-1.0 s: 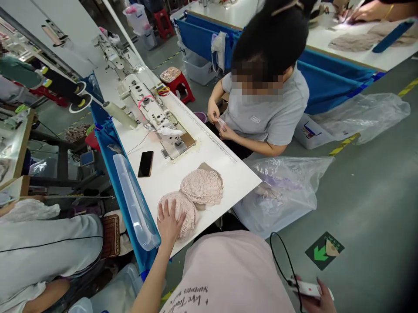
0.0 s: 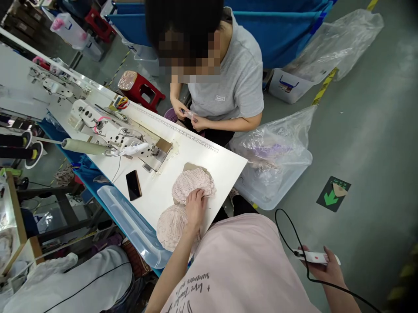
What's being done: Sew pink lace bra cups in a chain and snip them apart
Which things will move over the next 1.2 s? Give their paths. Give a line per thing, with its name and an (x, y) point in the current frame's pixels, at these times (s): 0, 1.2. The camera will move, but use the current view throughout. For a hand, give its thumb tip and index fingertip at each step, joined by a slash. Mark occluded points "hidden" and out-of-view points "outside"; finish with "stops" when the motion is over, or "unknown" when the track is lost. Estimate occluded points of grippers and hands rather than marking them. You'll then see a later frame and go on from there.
left hand: (204, 197)/(205, 190) (196, 188)/(193, 189)

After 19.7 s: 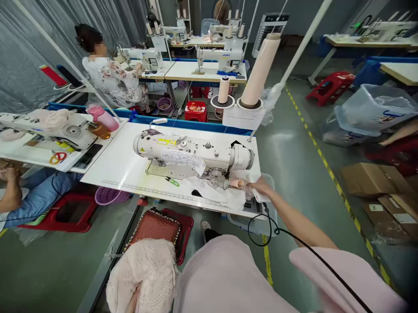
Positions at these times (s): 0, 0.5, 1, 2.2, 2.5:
stack of pink lace bra cups: hidden (137, 255) (114, 252) (127, 231) (122, 219)

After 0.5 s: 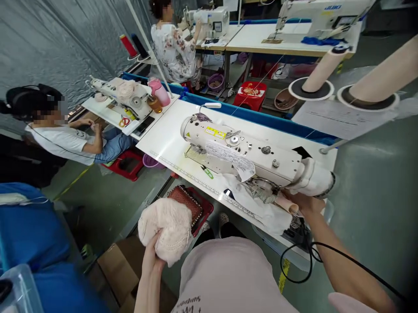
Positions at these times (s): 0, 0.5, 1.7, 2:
stack of pink lace bra cups: (166, 228) (150, 216) (162, 205) (160, 193)
left hand: (163, 230)/(159, 222) (146, 218)/(146, 212) (156, 207)/(156, 204) (155, 193)/(156, 191)

